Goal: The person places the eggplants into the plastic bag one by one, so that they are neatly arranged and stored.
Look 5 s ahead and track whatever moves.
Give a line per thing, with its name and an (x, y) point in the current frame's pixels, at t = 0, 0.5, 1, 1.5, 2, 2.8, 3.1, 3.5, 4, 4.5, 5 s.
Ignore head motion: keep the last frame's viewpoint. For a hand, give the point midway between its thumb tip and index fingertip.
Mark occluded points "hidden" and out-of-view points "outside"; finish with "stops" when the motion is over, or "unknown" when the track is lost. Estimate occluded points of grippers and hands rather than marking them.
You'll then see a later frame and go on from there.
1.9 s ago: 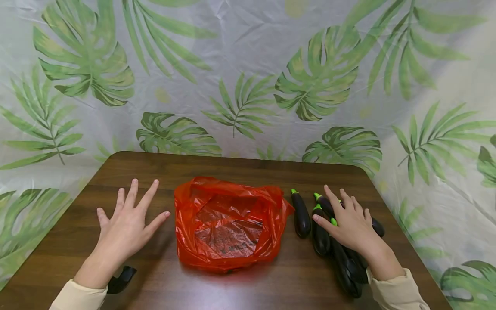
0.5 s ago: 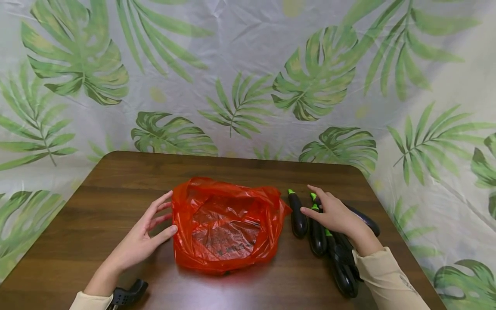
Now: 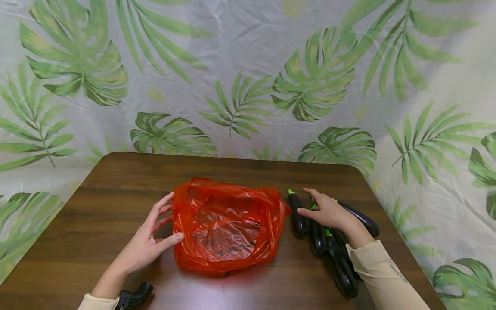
dark purple eggplant with green stem: (298, 215) (298, 215) (298, 216) (297, 216) (296, 215) (295, 214) (297, 212) (300, 209) (300, 199) (298, 191) (288, 189)
left hand: (183, 213) (184, 213) (184, 214) (184, 214) (184, 215) (184, 208) (189, 203) (187, 206) (185, 208) stops
right hand: (302, 199) (298, 201) (296, 206) (294, 206) (293, 205) (294, 203) (295, 202) (301, 199) (303, 188) (303, 180) (292, 178)

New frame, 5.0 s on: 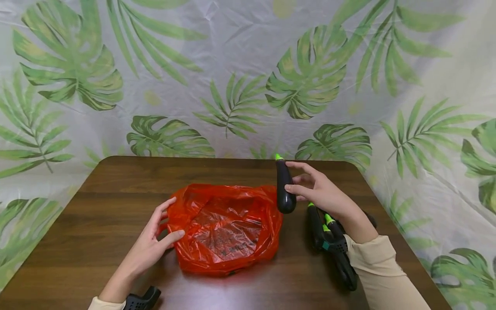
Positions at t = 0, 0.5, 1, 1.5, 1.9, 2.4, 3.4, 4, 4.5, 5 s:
dark purple eggplant with green stem: (284, 186) (257, 192) (237, 202) (219, 215) (213, 225) (207, 228) (200, 234) stops
right hand: (289, 175) (261, 180) (239, 189) (220, 202) (212, 212) (206, 215) (200, 224) (199, 226) (198, 225) (201, 220)

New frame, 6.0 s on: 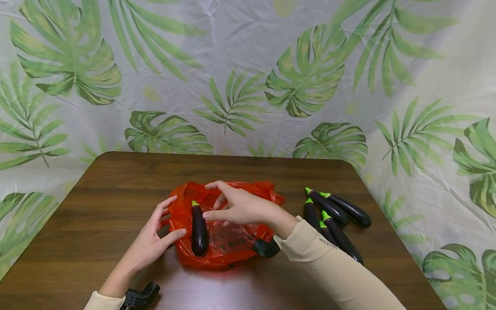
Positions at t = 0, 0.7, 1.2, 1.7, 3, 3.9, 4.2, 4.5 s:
right hand: (209, 202) (229, 192) (246, 196) (265, 203) (316, 197) (311, 200) stops

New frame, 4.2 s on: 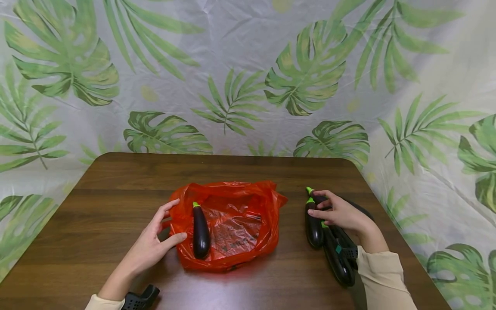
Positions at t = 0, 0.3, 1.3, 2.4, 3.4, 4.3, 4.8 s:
dark purple eggplant with green stem: (314, 225) (314, 225) (312, 226) (304, 227) (305, 215) (306, 203) (305, 201)
right hand: (313, 202) (313, 203) (310, 208) (302, 208) (305, 195) (309, 181) (307, 177)

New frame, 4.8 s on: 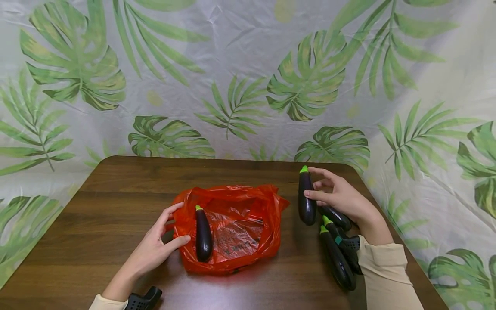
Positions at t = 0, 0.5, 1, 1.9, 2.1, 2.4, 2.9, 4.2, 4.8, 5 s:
dark purple eggplant with green stem: (307, 197) (303, 194) (295, 193) (276, 194) (271, 196) (264, 197) (251, 204) (227, 227) (225, 235) (225, 238)
right hand: (309, 180) (305, 177) (297, 176) (277, 177) (273, 177) (264, 179) (250, 187) (222, 212) (220, 221) (219, 223)

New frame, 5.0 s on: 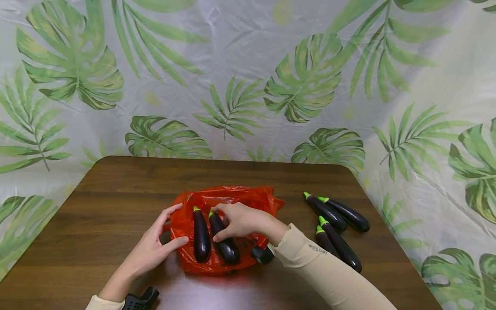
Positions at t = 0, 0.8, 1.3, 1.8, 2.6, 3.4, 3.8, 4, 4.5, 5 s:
dark purple eggplant with green stem: (222, 238) (223, 223) (219, 232) stops
right hand: (216, 223) (218, 208) (215, 217) (213, 216) (214, 216) (213, 215) (214, 212) (216, 211) (229, 207) (243, 205)

